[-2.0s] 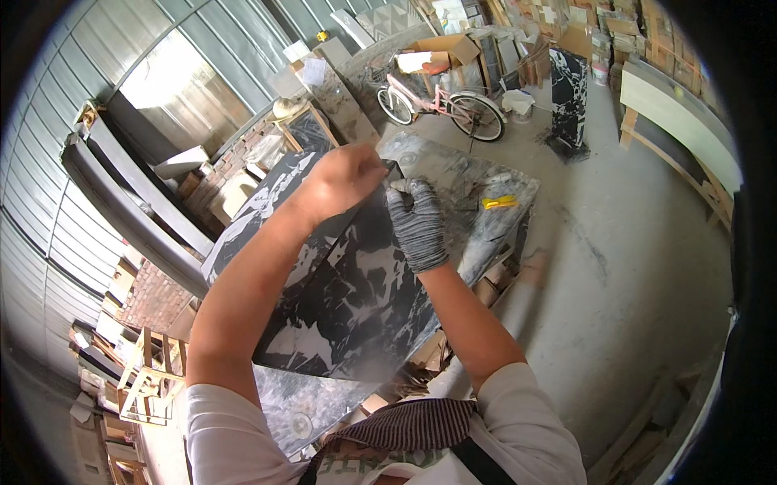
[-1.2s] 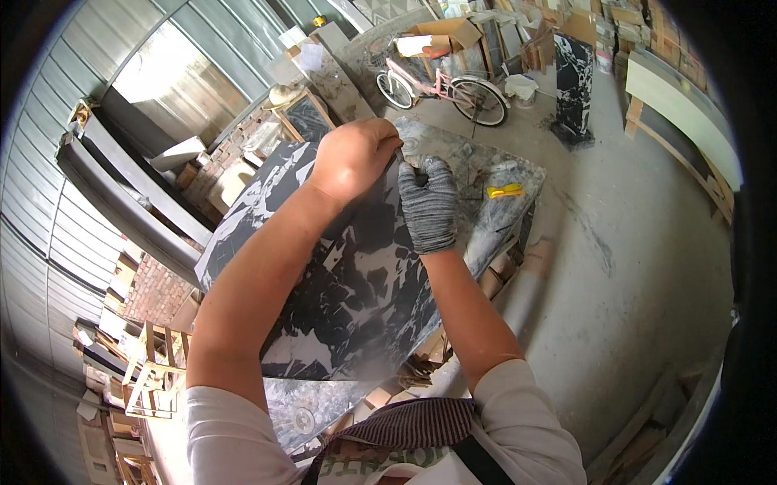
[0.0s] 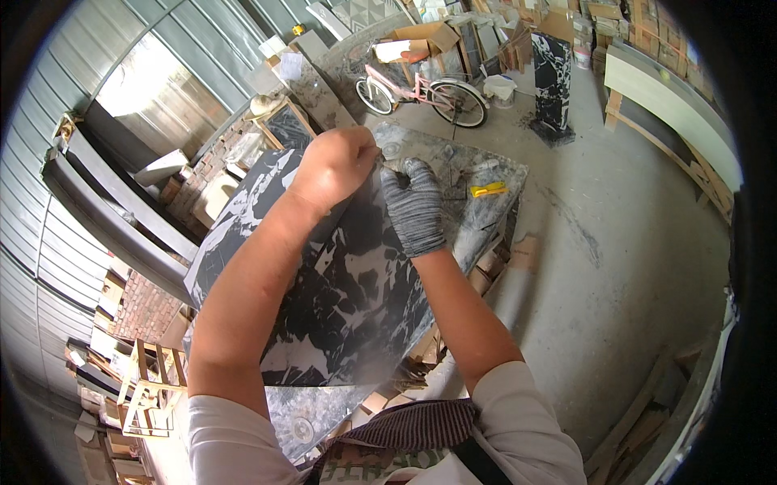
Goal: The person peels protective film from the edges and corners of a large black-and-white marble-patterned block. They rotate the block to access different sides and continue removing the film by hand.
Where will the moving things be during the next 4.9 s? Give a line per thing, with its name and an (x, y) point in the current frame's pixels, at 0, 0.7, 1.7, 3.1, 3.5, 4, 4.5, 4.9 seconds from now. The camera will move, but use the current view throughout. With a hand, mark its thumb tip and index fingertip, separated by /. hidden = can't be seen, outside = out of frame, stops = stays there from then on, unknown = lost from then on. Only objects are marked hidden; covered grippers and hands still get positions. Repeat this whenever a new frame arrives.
thin metal scraping tool: (384, 161) (376, 165) (368, 180) (335, 235) (376, 174) (331, 241) (326, 255) (323, 264)
left hand: (369, 153)/(365, 148) (365, 158)/(361, 153) (354, 173)/(352, 172) (318, 237)/(314, 235) (364, 168)/(360, 163) (313, 241)/(314, 236) (307, 255)/(304, 254) (303, 265)/(298, 265)
right hand: (385, 170)/(388, 168) (381, 174)/(386, 173) (374, 185)/(381, 180) (345, 244)/(350, 239) (380, 183)/(385, 177) (343, 245)/(346, 242) (340, 257)/(342, 255) (334, 267)/(340, 264)

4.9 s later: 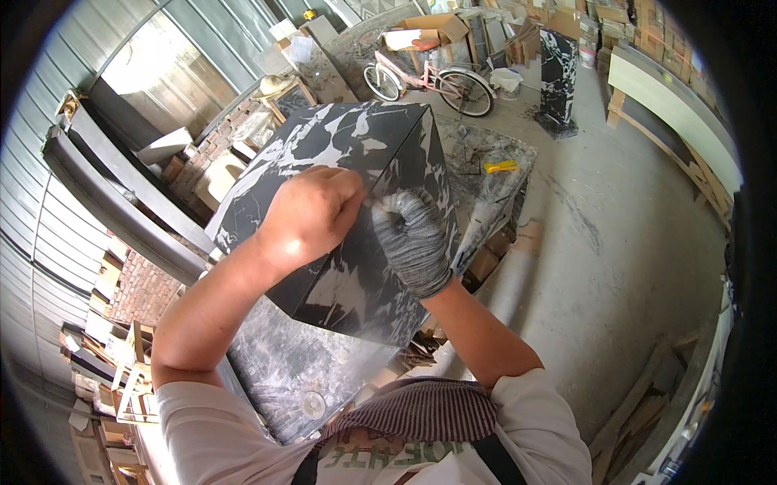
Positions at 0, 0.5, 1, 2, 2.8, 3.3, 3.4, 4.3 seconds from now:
thin metal scraping tool: (369, 201) (359, 212) (356, 231) (343, 253) (329, 283) (316, 296) (320, 299) (313, 308)
left hand: (353, 199)/(349, 197) (343, 209)/(340, 206) (332, 230)/(336, 227) (314, 260)/(318, 253) (302, 292)/(303, 282) (289, 305)/(289, 298) (295, 311)/(295, 304) (296, 320)/(292, 316)
right hand: (376, 209)/(383, 205) (371, 222)/(374, 212) (364, 240)/(368, 232) (354, 259)/(358, 251) (340, 288)/(342, 283) (330, 296)/(330, 291) (329, 305)/(332, 297) (328, 303)/(326, 301)

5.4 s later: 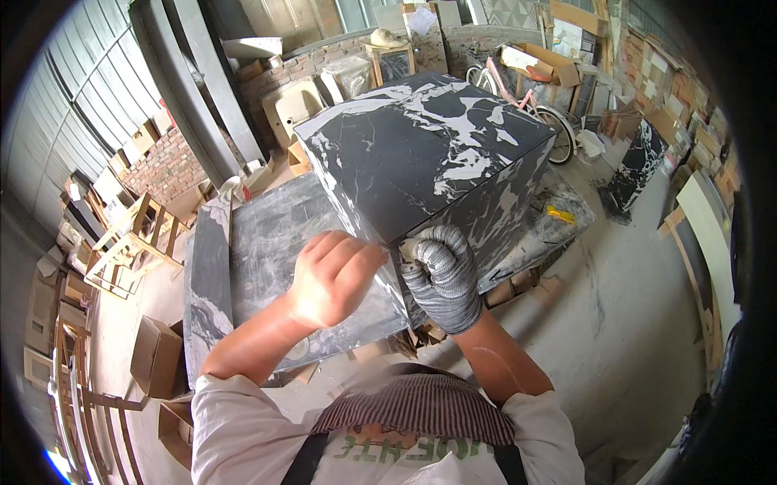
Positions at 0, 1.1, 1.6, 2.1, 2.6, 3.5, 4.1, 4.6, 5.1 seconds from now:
thin metal scraping tool: (395, 250) (420, 311) (415, 302) (416, 308) (419, 314) (423, 330) (436, 343) (428, 353) (424, 339)
left hand: (372, 266)/(377, 254) (402, 319)/(403, 311) (403, 307)/(406, 316) (402, 311)/(404, 316) (407, 317)/(405, 321) (410, 332)/(414, 334) (422, 360)/(417, 364) (402, 348)/(402, 349) (406, 329)/(407, 337)
right hand: (404, 256)/(406, 249) (429, 302)/(429, 312) (425, 288)/(420, 301) (425, 290)/(419, 307) (427, 299)/(419, 313) (427, 318)/(420, 329) (441, 344)/(447, 348) (445, 365)/(450, 362) (432, 348)/(429, 356)

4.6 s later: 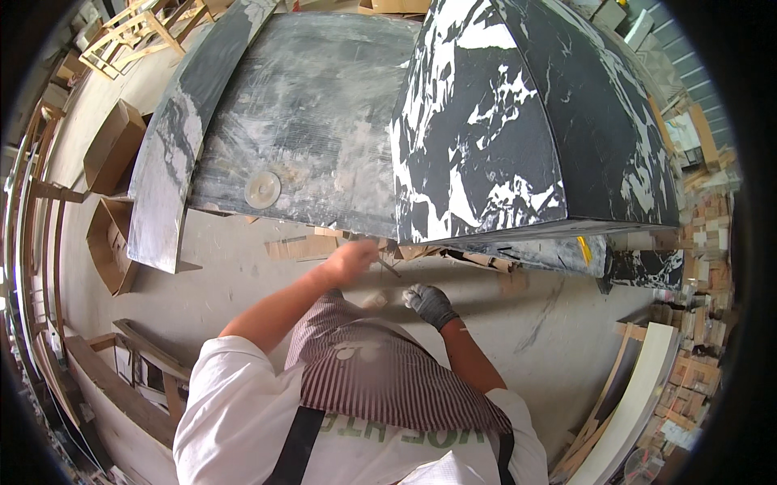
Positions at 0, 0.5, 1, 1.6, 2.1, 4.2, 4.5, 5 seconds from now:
thin metal scraping tool: (392, 272) (405, 264) (417, 252) (408, 252) (404, 254) (384, 271) (405, 293) (437, 326)
left hand: (376, 258)/(374, 258) (399, 248)/(394, 255) (416, 242)/(413, 244) (409, 241)/(407, 242) (402, 244)/(398, 244) (376, 224)/(382, 211) (401, 266)/(400, 233) (361, 108)/(363, 82)
right hand: (401, 295)/(406, 293) (409, 280)/(399, 284) (419, 260)/(409, 261) (415, 255)/(408, 255) (407, 257)/(404, 258) (390, 321)/(388, 328) (381, 373)/(381, 376) (436, 330)/(429, 331)

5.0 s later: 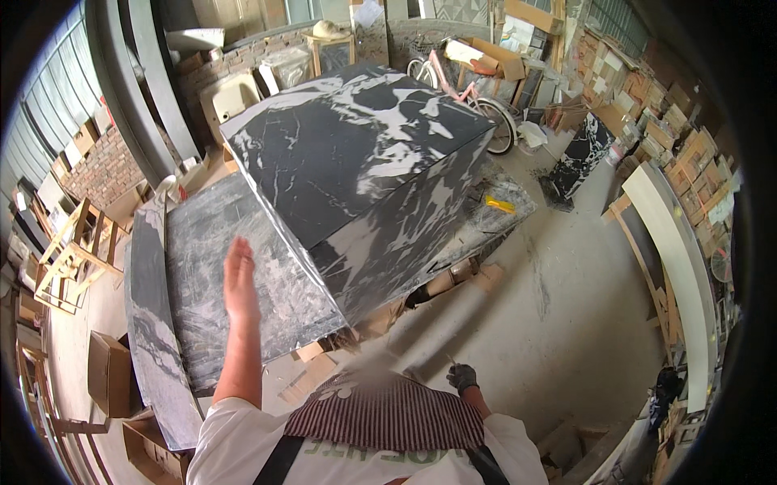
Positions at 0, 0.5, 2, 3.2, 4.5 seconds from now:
thin metal scraping tool: (450, 359) (449, 344) hidden (492, 182) (313, 231)
left hand: (248, 260)/(241, 241) (315, 238)/(254, 195) (444, 169)/(424, 143) (488, 193)/(488, 187) (319, 242)/(320, 246)
right hand: (452, 363)/(448, 367) (456, 352)/(453, 357) (510, 228)/(509, 233) (494, 176)/(489, 170) (311, 219)/(299, 214)

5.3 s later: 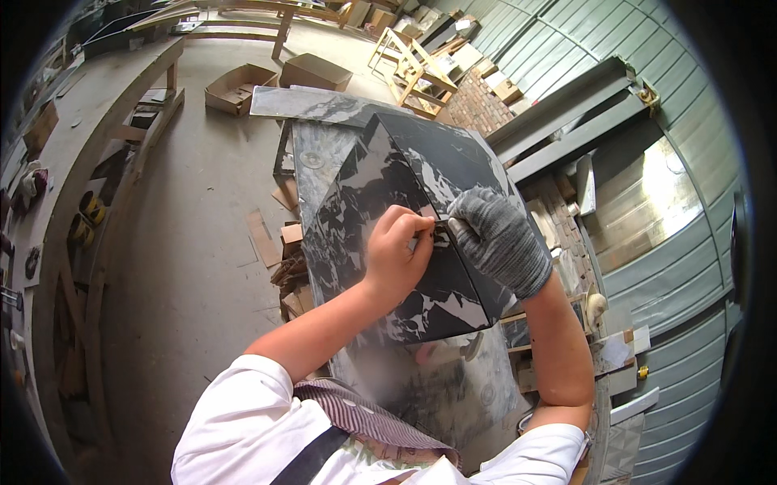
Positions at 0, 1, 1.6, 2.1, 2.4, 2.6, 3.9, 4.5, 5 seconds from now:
thin metal scraping tool: (442, 219) (439, 229) (463, 274) (469, 262) (440, 240) (419, 220) (476, 311) (482, 321) (480, 319)
left hand: (426, 226)/(426, 220) (423, 237)/(427, 231) (419, 252)/(417, 230) (392, 341)/(381, 333) (366, 270)/(379, 262) (383, 226)/(398, 205) (460, 310)/(456, 311) (463, 319)/(470, 316) (457, 313)/(476, 310)
right hand: (458, 219)/(458, 213) (458, 235)/(455, 226) (490, 284)/(495, 275) (499, 272)/(502, 264) (472, 247)/(474, 240) (451, 220)/(455, 214) (496, 320)/(496, 303) (498, 332)/(503, 324) (489, 337)/(496, 323)

